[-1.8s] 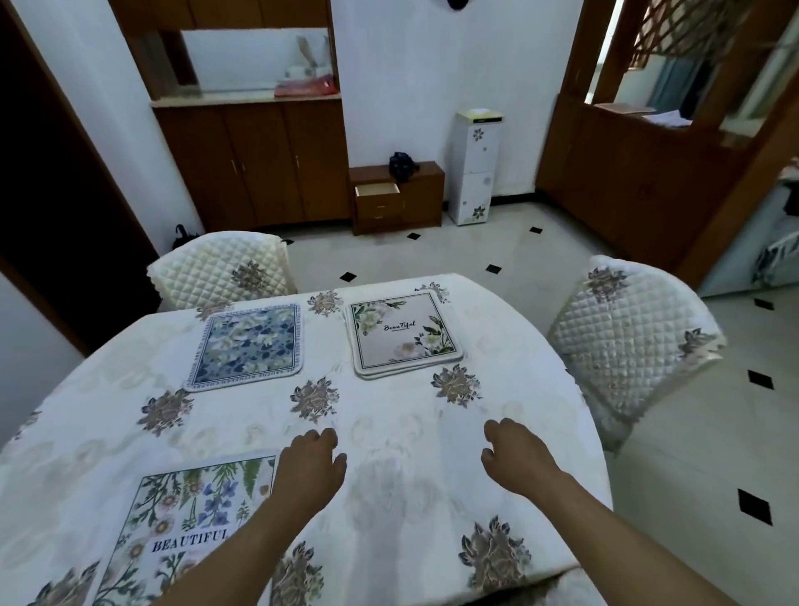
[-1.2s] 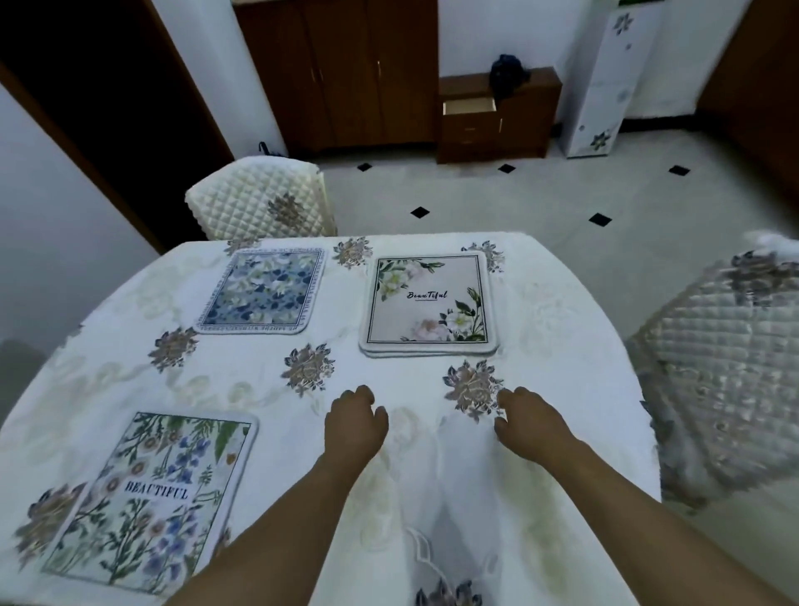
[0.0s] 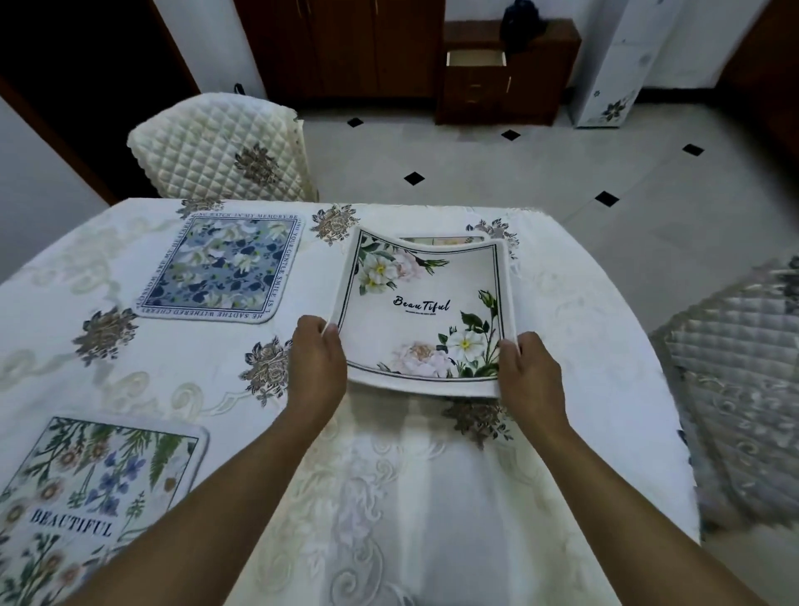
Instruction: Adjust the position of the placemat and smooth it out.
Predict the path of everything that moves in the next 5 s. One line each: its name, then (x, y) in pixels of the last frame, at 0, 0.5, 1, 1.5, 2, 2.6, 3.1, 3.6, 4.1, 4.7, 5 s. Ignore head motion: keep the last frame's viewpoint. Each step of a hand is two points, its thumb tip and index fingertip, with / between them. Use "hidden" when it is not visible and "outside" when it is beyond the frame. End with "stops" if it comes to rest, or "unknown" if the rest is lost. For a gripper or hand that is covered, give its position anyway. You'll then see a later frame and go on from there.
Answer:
white placemat with corner flowers and script lettering: (422, 311) (394, 522) (391, 538) stops
left hand: (328, 324)/(328, 338) (270, 590)/(267, 605) outside outside/(348, 563) (346, 522)/(343, 478) (344, 472)/(335, 431) outside/(296, 573) (372, 569)/(357, 536) outside (516, 449)/(484, 445) (418, 371)/(393, 372)
right hand: (508, 342)/(518, 364) outside outside outside/(393, 565) (416, 537)/(428, 490) (440, 473)/(456, 430) outside/(464, 593) outside outside (782, 426)/(793, 428) (614, 345)/(624, 347)

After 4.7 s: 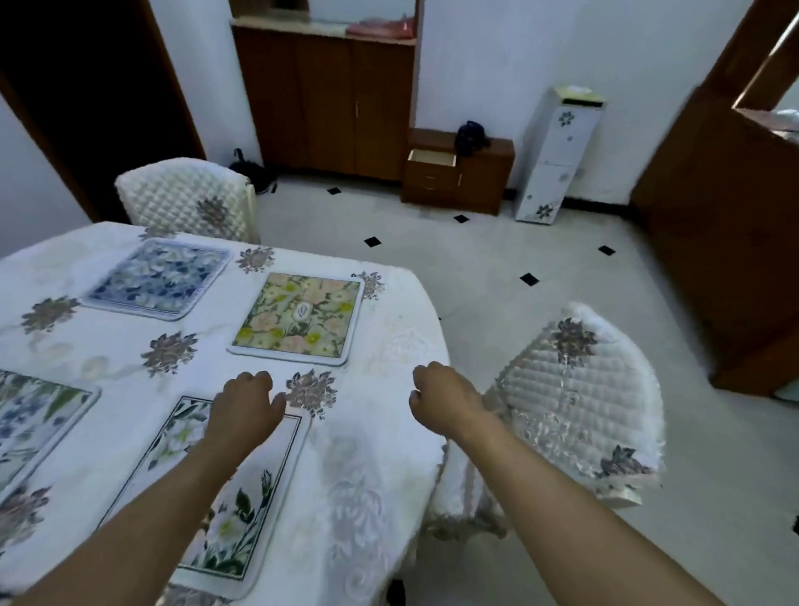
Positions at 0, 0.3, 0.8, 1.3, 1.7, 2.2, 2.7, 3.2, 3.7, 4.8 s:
green placemat with pink and yellow flowers: (302, 314) (302, 314) (302, 311) (301, 316) (320, 311) (360, 321) (424, 317) (442, 323) (389, 339) (389, 358)
left hand: (280, 394)/(264, 392) (254, 353)/(240, 354) (261, 321)/(242, 322) (263, 316)/(233, 324) (264, 309)/(263, 316) (319, 362)/(313, 375) (389, 364)/(398, 382) (439, 382)/(454, 390) (386, 389)/(397, 391) (399, 411)/(396, 423)
right hand: (418, 387)/(425, 389) (382, 350)/(389, 352) (350, 314)/(358, 315) (347, 316)/(346, 316) (363, 292)/(362, 296) (404, 279)/(415, 284) (469, 272)/(472, 277) (469, 277)/(476, 278) (407, 300)/(415, 298) (404, 317)/(399, 312)

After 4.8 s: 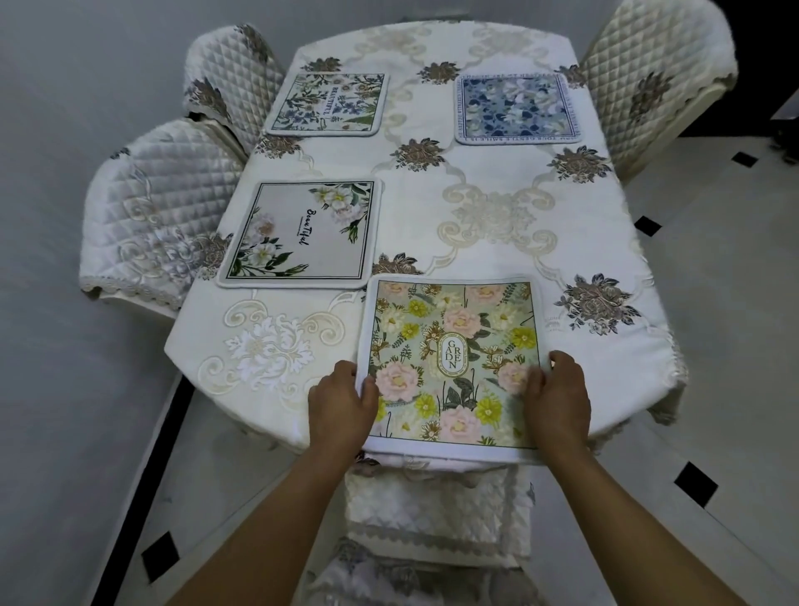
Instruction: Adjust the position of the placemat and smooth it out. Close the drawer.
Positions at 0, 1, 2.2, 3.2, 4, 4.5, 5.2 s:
left hand: (368, 380)/(354, 380) (398, 346)/(377, 318) (397, 429)/(379, 408) outside outside outside outside
right hand: (540, 369)/(551, 361) (511, 373)/(523, 342) (547, 441)/(545, 418) outside unknown

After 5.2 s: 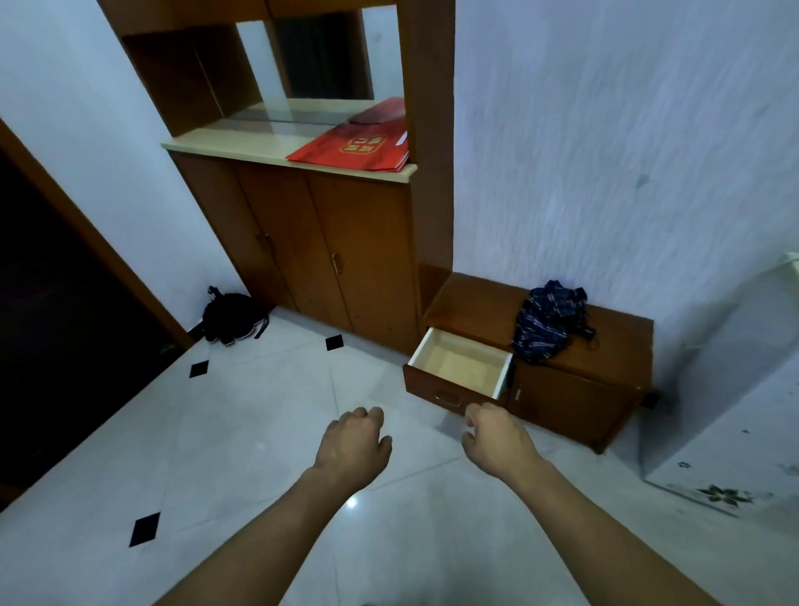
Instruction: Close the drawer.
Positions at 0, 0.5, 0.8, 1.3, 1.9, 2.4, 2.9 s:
brown wooden drawer with pale interior: (457, 371) (457, 371) (457, 371) (457, 371) (461, 372) (466, 355) (468, 353)
left hand: (389, 430)/(376, 422) (405, 336)/(401, 332) (427, 335)/(423, 335) (433, 376)/(434, 377) (436, 365)/(437, 365) (451, 340)/(452, 340) (455, 333)/(456, 332)
right hand: (467, 431)/(471, 427) (455, 350)/(458, 349) (460, 347)/(463, 349) (461, 387)/(461, 385) (464, 378)/(466, 374) (477, 352)/(476, 351) (481, 348)/(479, 349)

